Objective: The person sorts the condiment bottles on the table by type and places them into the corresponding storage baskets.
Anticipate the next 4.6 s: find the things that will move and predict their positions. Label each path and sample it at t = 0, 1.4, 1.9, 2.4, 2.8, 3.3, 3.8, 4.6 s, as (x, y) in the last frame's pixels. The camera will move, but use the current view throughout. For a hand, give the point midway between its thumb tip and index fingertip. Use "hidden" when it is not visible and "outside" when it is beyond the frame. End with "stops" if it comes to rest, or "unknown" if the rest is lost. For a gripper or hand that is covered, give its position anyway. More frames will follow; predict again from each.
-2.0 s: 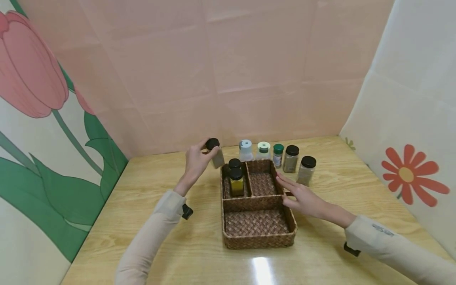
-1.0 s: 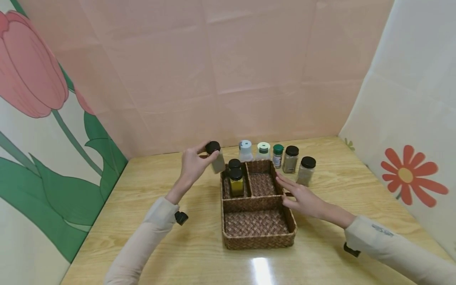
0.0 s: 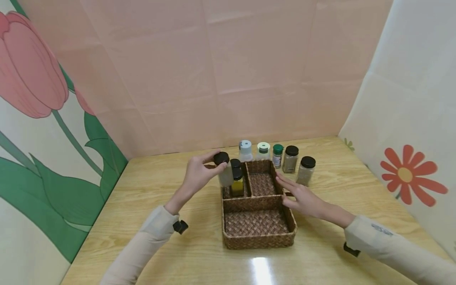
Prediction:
small black-lidded spice jar: (224, 169) (236, 185) (236, 187) stops
left hand: (236, 157) (249, 178) (250, 180) (251, 185) stops

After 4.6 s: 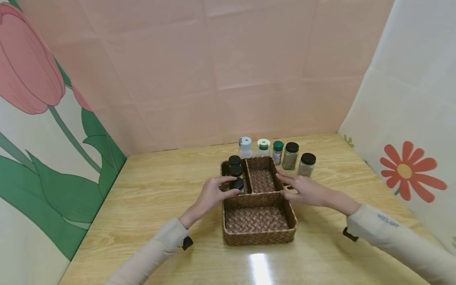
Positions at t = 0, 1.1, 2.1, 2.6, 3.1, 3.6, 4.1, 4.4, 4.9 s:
left hand: (251, 184) (238, 180) (235, 182) stops
right hand: (290, 183) (295, 173) (315, 157) (317, 158) (316, 160) (316, 161) (316, 160) (314, 159) (309, 154)

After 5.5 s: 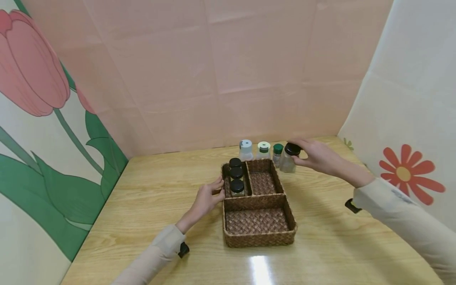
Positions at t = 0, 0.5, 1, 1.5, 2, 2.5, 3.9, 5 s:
black-lidded jar of pale powder: (289, 158) (279, 156) (272, 157) (268, 160) (265, 167) (263, 171) stops
right hand: (301, 150) (292, 147) (283, 149) (279, 153) (275, 159) stops

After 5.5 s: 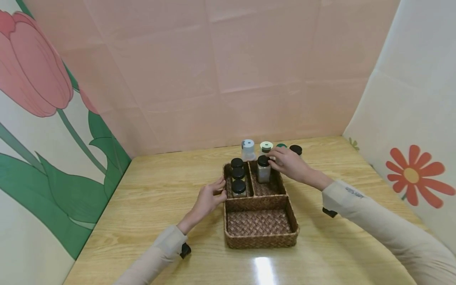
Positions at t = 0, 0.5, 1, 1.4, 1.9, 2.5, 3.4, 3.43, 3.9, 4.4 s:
right hand: (279, 160) (285, 158) (294, 154) (298, 151) (303, 150) stops

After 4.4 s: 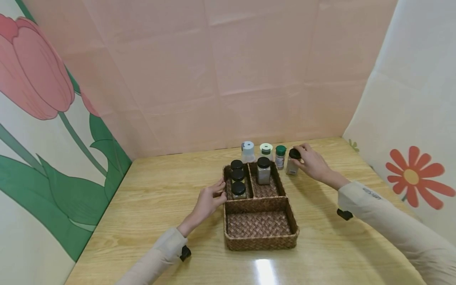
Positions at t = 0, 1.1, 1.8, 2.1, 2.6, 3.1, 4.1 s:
black-lidded jar of brownish spice: (294, 162) (292, 159) (291, 157) (287, 157) (280, 161) (272, 168) (268, 177)
right hand: (304, 153) (303, 150) (303, 148) (300, 148) (291, 151) (282, 158) (277, 168)

